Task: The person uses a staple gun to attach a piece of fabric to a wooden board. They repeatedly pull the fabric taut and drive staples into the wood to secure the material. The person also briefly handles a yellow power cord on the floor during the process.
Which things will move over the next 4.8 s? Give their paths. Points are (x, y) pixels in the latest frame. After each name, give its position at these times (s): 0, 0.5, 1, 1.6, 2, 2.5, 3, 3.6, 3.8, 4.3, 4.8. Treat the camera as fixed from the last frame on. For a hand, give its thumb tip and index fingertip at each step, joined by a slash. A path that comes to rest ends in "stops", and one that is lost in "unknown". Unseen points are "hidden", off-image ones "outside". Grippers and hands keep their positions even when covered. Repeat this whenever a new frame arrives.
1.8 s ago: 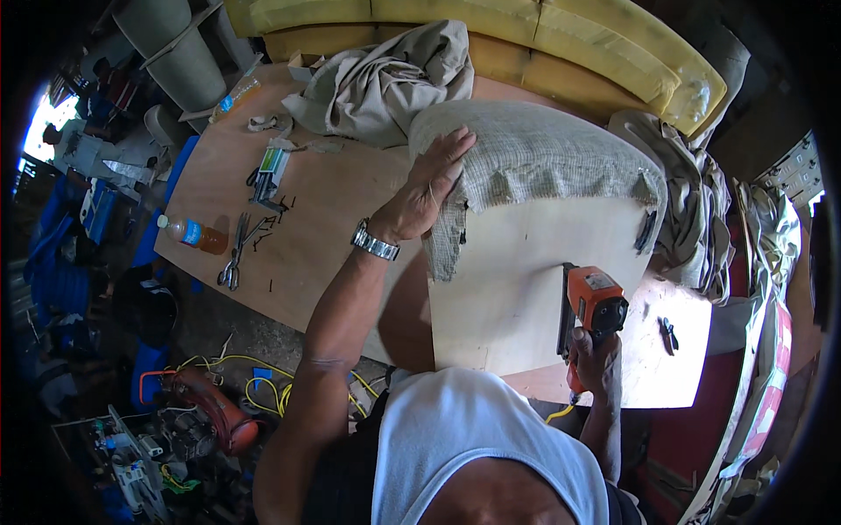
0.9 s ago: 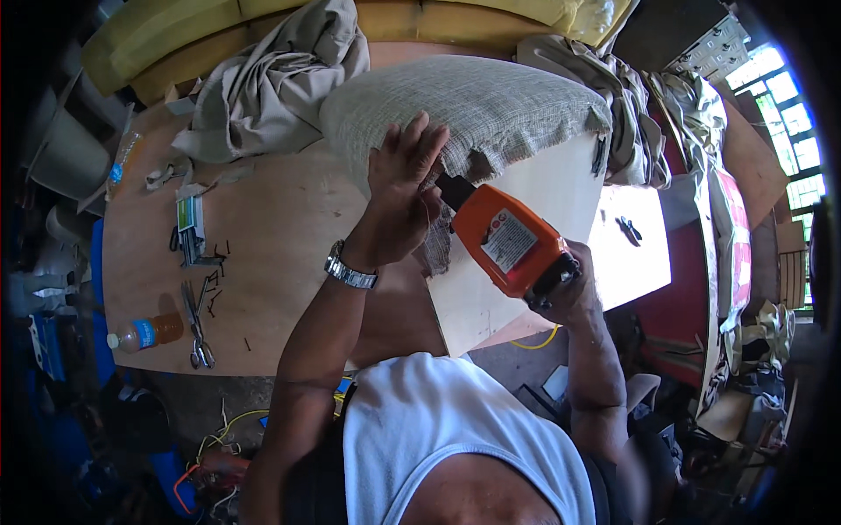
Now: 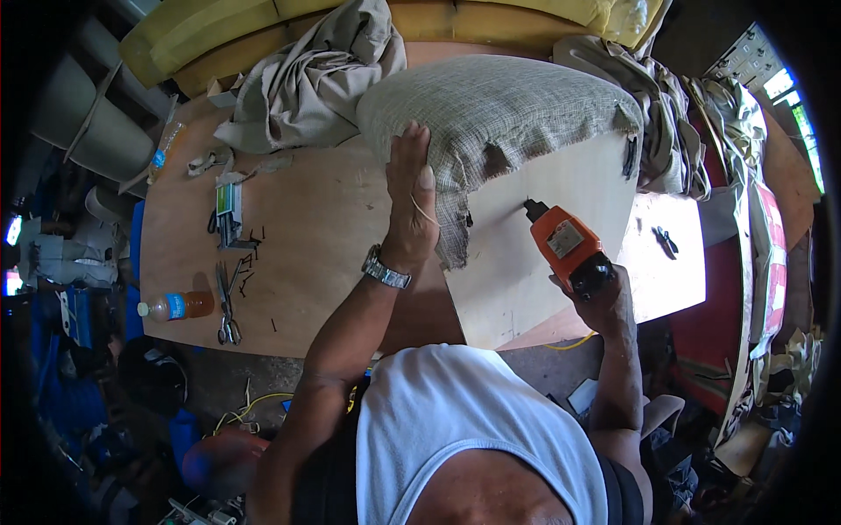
orange pneumatic staple gun: (568, 247) (528, 255) (527, 247) (518, 245) (518, 243) (523, 254) (555, 258) (568, 238) (546, 208) (545, 211) (532, 209)
wooden seat board with grey woven fabric: (506, 184) (496, 172) (489, 168) (494, 172) (496, 174) (493, 181) (506, 182) (508, 170) (510, 145) (503, 144) (500, 145)
left hand: (429, 175)/(424, 132) (452, 193)/(440, 141) (458, 208)/(430, 146) unknown
right hand: (560, 282)/(570, 261) (544, 296)/(546, 222) (537, 273)/(541, 228) (540, 277)/(533, 216) (539, 272)/(538, 222) (541, 285)/(536, 229) (543, 293)/(555, 273) (541, 276)/(559, 249) (525, 258)/(545, 227) (520, 262)/(541, 220) (512, 255)/(533, 228)

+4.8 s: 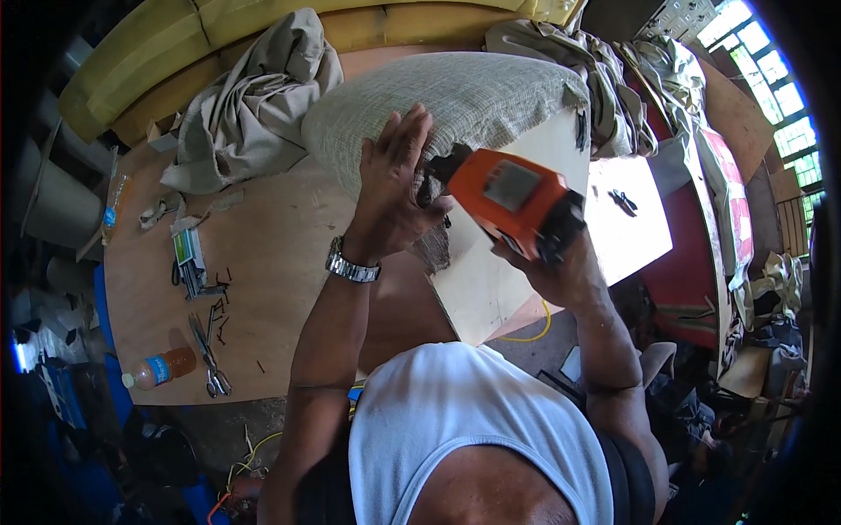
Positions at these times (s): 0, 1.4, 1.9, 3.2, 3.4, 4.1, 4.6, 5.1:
orange pneumatic staple gun: (507, 199) (535, 262) (518, 260) (549, 168) (552, 207) (536, 214) (516, 197) (510, 236)
wooden seat board with grey woven fabric: (463, 142) (464, 177) (496, 180) (480, 181) (473, 173) (462, 181) (449, 186) (455, 164)
left hand: (447, 201)/(427, 116) (458, 97)/(457, 81) (478, 86)/(463, 71) (414, 72)/(417, 70) (418, 92)/(419, 80) (440, 174)/(420, 117) (443, 215)/(422, 125) (423, 222)/(410, 133)
right hand: (496, 247)/(510, 218) (514, 286)/(522, 278) (499, 286)/(507, 269) (536, 204)/(538, 191) (540, 235)/(542, 219) (512, 260)/(527, 231) (504, 247)/(519, 215) (497, 273)/(509, 248)

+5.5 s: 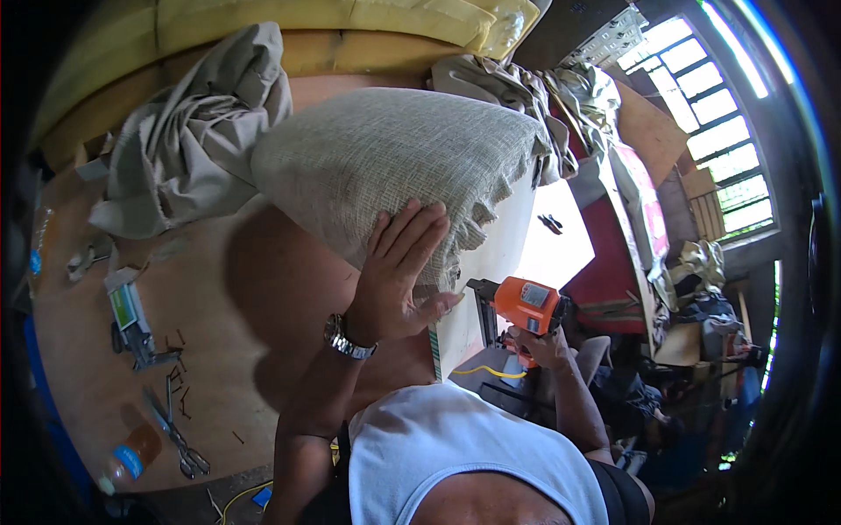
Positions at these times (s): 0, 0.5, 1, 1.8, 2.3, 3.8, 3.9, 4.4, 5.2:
orange pneumatic staple gun: (523, 308) (521, 312) (490, 321) (515, 285) (546, 201) (528, 256) (532, 261) (541, 269) (567, 284)
wooden seat board with grey woven fabric: (427, 197) (417, 198) (434, 217) (482, 224) (460, 216) (431, 218) (430, 218) (421, 189) (388, 184)
left hand: (454, 295)/(444, 221) (431, 160)/(444, 140) (444, 132)/(441, 120) (476, 166)/(473, 132) (469, 171)/(479, 136) (376, 131)/(362, 118) (400, 127)/(389, 115) (470, 280)/(480, 242) (372, 238)/(367, 199)
right hand: (514, 329)/(515, 315) (513, 337)/(519, 328) (480, 347)/(481, 332) (522, 321)/(508, 306) (547, 231)/(536, 223) (523, 279)/(524, 267) (523, 280)/(523, 275) (528, 282)/(527, 283) (557, 287)/(541, 301)

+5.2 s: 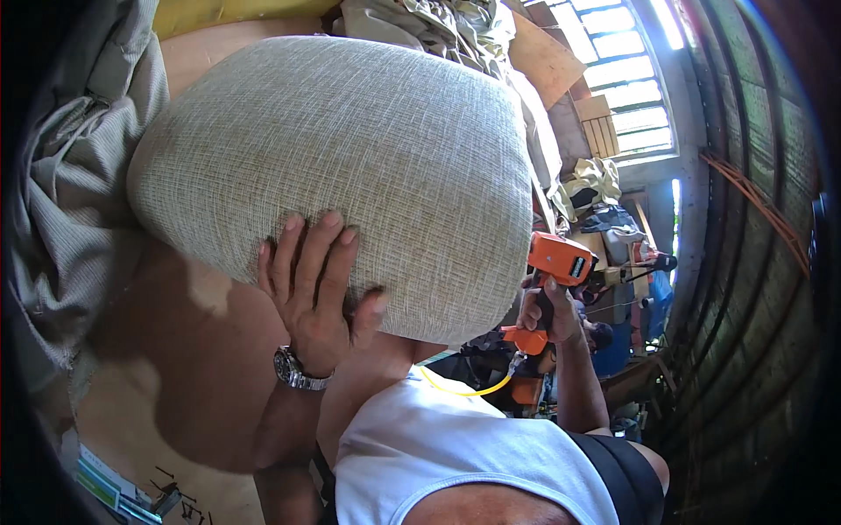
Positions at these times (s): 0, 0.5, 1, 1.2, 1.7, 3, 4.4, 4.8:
orange pneumatic staple gun: (555, 269) (547, 278) (547, 268) (543, 267) (546, 269) (592, 267) (468, 216) hidden
wooden seat board with grey woven fabric: (355, 190) (429, 233) (471, 231) (472, 229) (478, 217) (510, 257) (441, 212) (367, 211)
left hand: (387, 295)/(355, 235) (504, 212)/(493, 168) (503, 219)/(490, 176) (602, 138)/(558, 131) (478, 187)/(456, 138) (577, 241)/(482, 149) (434, 292)/(363, 267) (374, 379)/(351, 372)
right hand: (551, 277)/(525, 283) (517, 283)/(500, 282) (499, 275)/(488, 280) (496, 278)/(486, 284) (502, 288)/(491, 292) (529, 283)/(521, 256) (456, 222)/(453, 211) (447, 148)/(429, 146)

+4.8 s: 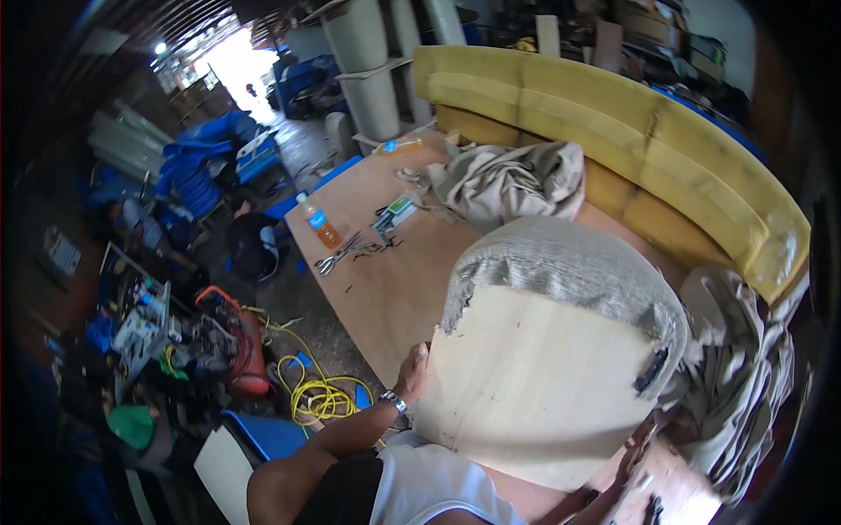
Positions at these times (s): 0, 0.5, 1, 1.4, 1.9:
wooden seat board with grey woven fabric: (549, 354) (527, 352) (528, 367) (540, 368) (499, 353)
left hand: (422, 348)/(429, 350) (413, 346)/(416, 356) (429, 356)/(436, 360) (405, 387)/(407, 392) (375, 373)/(374, 363)
right hand: (647, 423)/(644, 421) (609, 431)/(610, 426) (615, 443)/(617, 437) (582, 468)/(577, 465) (527, 467)/(533, 460)

